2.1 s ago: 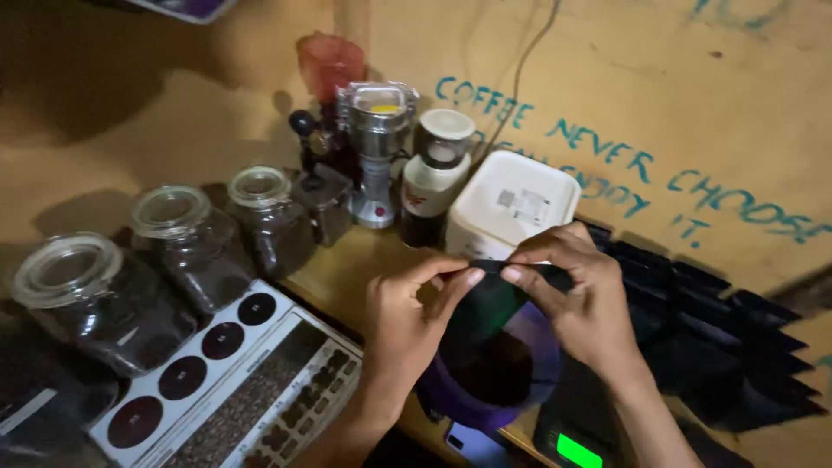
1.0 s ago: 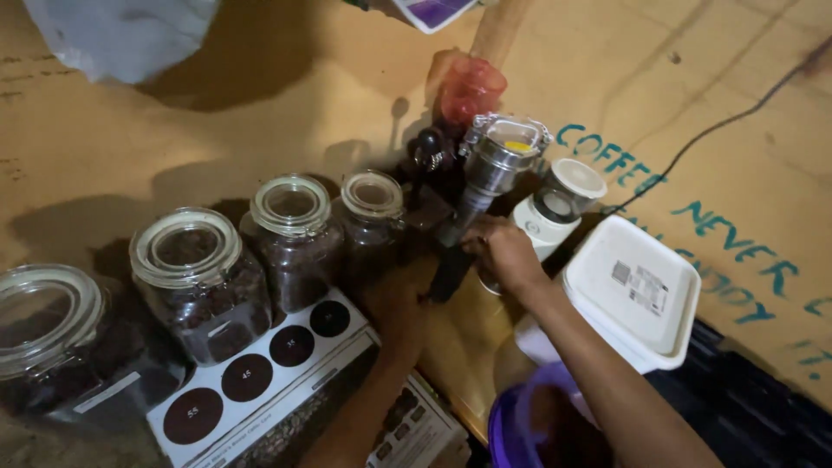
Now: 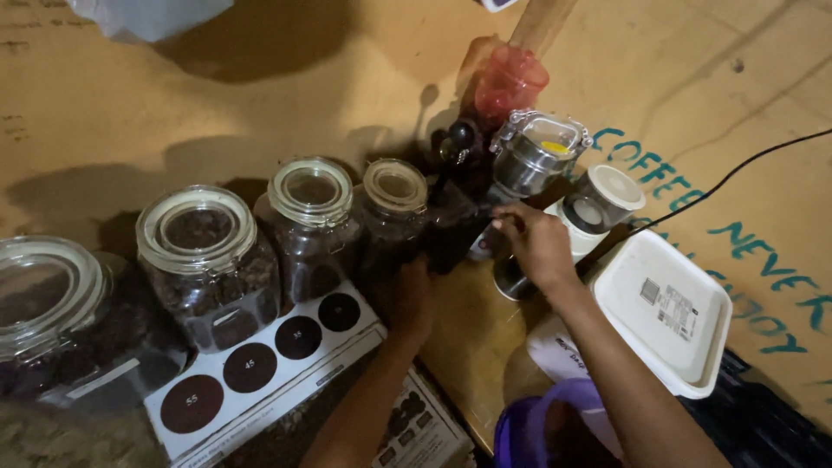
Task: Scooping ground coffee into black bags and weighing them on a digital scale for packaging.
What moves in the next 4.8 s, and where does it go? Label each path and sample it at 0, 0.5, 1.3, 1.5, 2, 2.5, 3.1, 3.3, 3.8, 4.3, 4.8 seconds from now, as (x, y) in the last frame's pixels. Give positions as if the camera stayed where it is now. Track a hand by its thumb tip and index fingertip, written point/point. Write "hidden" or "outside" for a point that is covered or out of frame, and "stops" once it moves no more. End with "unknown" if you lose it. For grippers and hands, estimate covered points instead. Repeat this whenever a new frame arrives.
black coffee pouch: (451, 242) (474, 250) stops
left hand: (419, 256)/(434, 271) (445, 299)/(445, 291) (654, 438)/(646, 415) (667, 459)/(664, 434) outside outside outside outside outside outside outside
right hand: (500, 224)/(496, 212) (699, 391)/(704, 360) unknown

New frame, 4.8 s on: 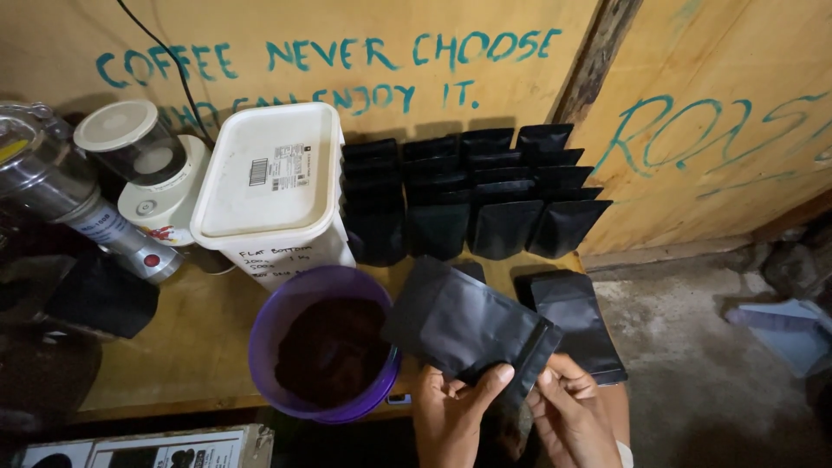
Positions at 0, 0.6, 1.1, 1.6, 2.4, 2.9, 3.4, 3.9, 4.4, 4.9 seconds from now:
black coffee pouch: (468, 326) (472, 332) (470, 333) (469, 335) (516, 322) (509, 321) (509, 319) (486, 318) (477, 326) (488, 332)
left hand: (505, 367)/(477, 350) (508, 371)/(485, 349) (507, 373)/(479, 370) (503, 373)/(479, 375) (519, 373)/(452, 329) (516, 365)/(505, 326) (491, 374)/(494, 327) (486, 343)/(507, 334) (479, 343)/(468, 329) (487, 352)/(470, 329)
right hand: (541, 371)/(531, 355) (542, 377)/(532, 358) (541, 380)/(532, 360) (531, 378)/(524, 368) (579, 371)/(575, 375) (519, 365)/(514, 354) (511, 375)/(507, 363) (498, 380)/(500, 368) (518, 359)/(528, 356) (531, 368)/(527, 363)

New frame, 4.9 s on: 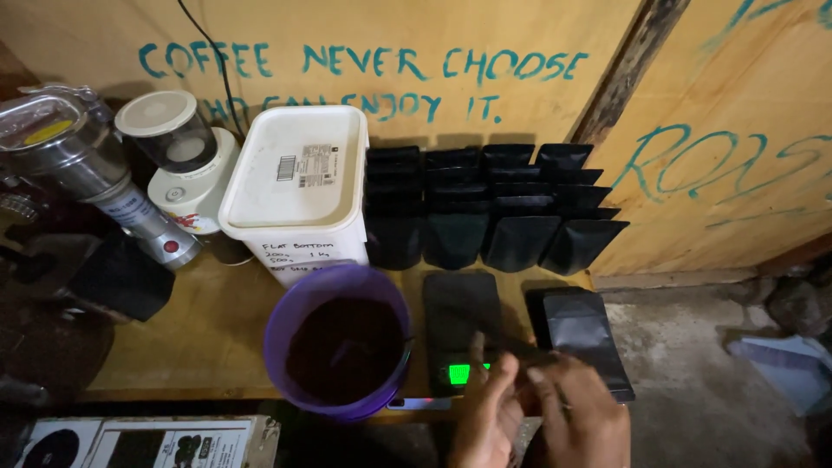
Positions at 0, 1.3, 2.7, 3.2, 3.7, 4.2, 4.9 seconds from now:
black coffee pouch: (501, 338) (543, 343) (456, 335) (394, 379) (301, 312) (239, 315) (256, 306)
black spoon: (406, 346) (406, 346) (406, 346) (406, 346) (406, 346) (359, 310) (376, 312)
left hand: (499, 358)/(480, 335) (488, 385)/(463, 355) (379, 377)/(382, 388) (303, 402)/(313, 394) (282, 376)/(258, 312) (313, 335)/(261, 292) (329, 332)/(269, 298)
right hand: (543, 375)/(538, 370) (600, 306)/(600, 333) (535, 330)/(540, 351) (457, 382)/(458, 400) (357, 378)/(358, 343) (360, 355)/(335, 333) (386, 342)/(380, 335)

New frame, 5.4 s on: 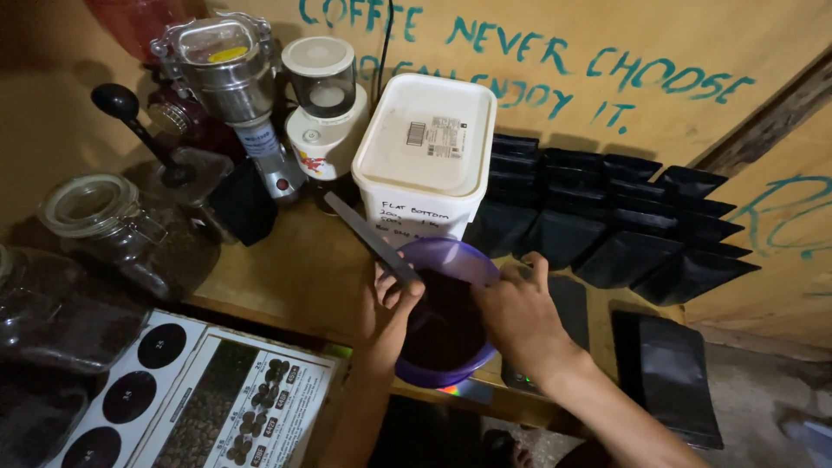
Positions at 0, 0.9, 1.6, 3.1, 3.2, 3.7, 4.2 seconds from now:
black coffee pouch: (372, 241) (365, 255) (357, 260) (376, 277) (371, 276) (343, 276) (343, 273)
black spoon: hidden hidden (464, 302) (449, 285) (444, 280) (477, 278) hidden
left hand: (429, 283)/(391, 255) (425, 281)/(374, 251) (411, 275)/(375, 249) (407, 291)/(395, 262) (402, 289)/(388, 261) (379, 279)/(361, 257) (381, 279)/(367, 258)
right hand: (491, 302)/(484, 306) (444, 297)/(441, 304) (504, 304)/(490, 303) (451, 288)/(457, 290) (454, 287)/(459, 283) (498, 278)/(494, 284) (455, 316)/(449, 324)

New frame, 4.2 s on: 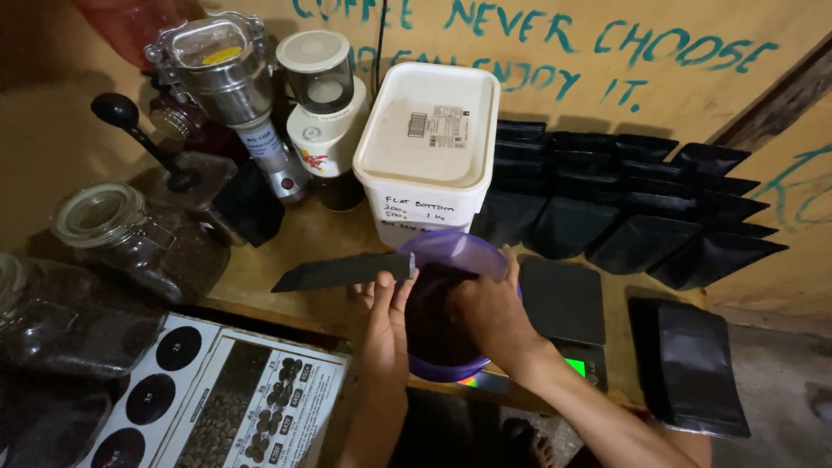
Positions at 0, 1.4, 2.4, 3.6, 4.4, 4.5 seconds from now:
black coffee pouch: (346, 272) (367, 270) (346, 275) (342, 265) (361, 262) (361, 262)
black spoon: hidden (482, 272) (472, 260) (462, 312) (486, 278) (480, 276)
left hand: (383, 277)/(369, 255) (397, 279)/(390, 270) (388, 279)/(369, 260) (382, 276)/(368, 253) (398, 267)/(379, 248) (399, 269)/(381, 250)
right hand: (463, 310)/(457, 318) (527, 278)/(514, 264) (509, 276)/(510, 259) (485, 308)/(462, 309) (523, 283)/(513, 272) (515, 281)/(506, 268)

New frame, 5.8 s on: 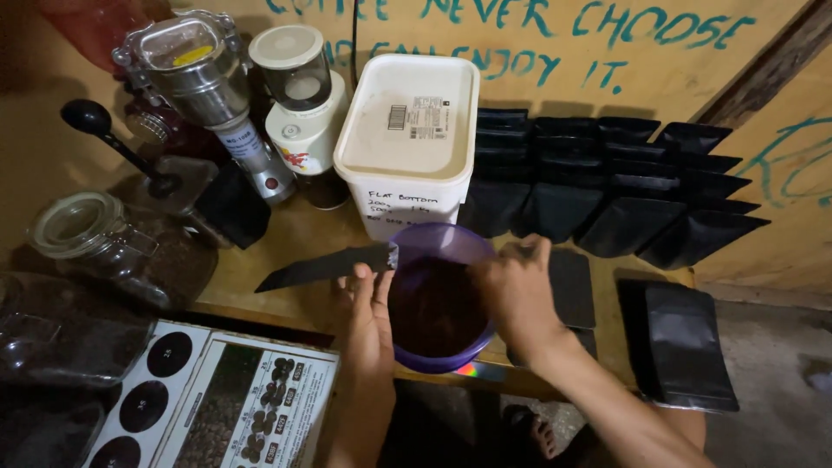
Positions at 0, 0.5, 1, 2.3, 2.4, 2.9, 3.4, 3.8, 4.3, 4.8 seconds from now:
black coffee pouch: (329, 266) (328, 266) (339, 258) (324, 266) (325, 265) (327, 265) (339, 258) (353, 264) (373, 270) (348, 273)
black spoon: (446, 279) (448, 301) (474, 278) (465, 267) (465, 268) (466, 277) (467, 287) (461, 267) (445, 267) (471, 250)
left hand: (359, 264)/(348, 246) (361, 260)/(357, 257) (363, 256)/(363, 249) (353, 258)/(347, 248) (355, 258)/(349, 244) (359, 258)/(353, 246) (365, 270)/(368, 249) (383, 273)/(380, 257) (396, 283)/(395, 267) (355, 278)/(381, 251)
right hand: (487, 276)/(481, 286) (464, 297)/(460, 305) (504, 285)/(500, 276) (484, 274)/(476, 275) (476, 268)/(469, 273) (449, 300)/(440, 309) (504, 280)/(484, 275) (504, 270)/(485, 255) (460, 274)/(459, 273) (515, 263)/(524, 254)

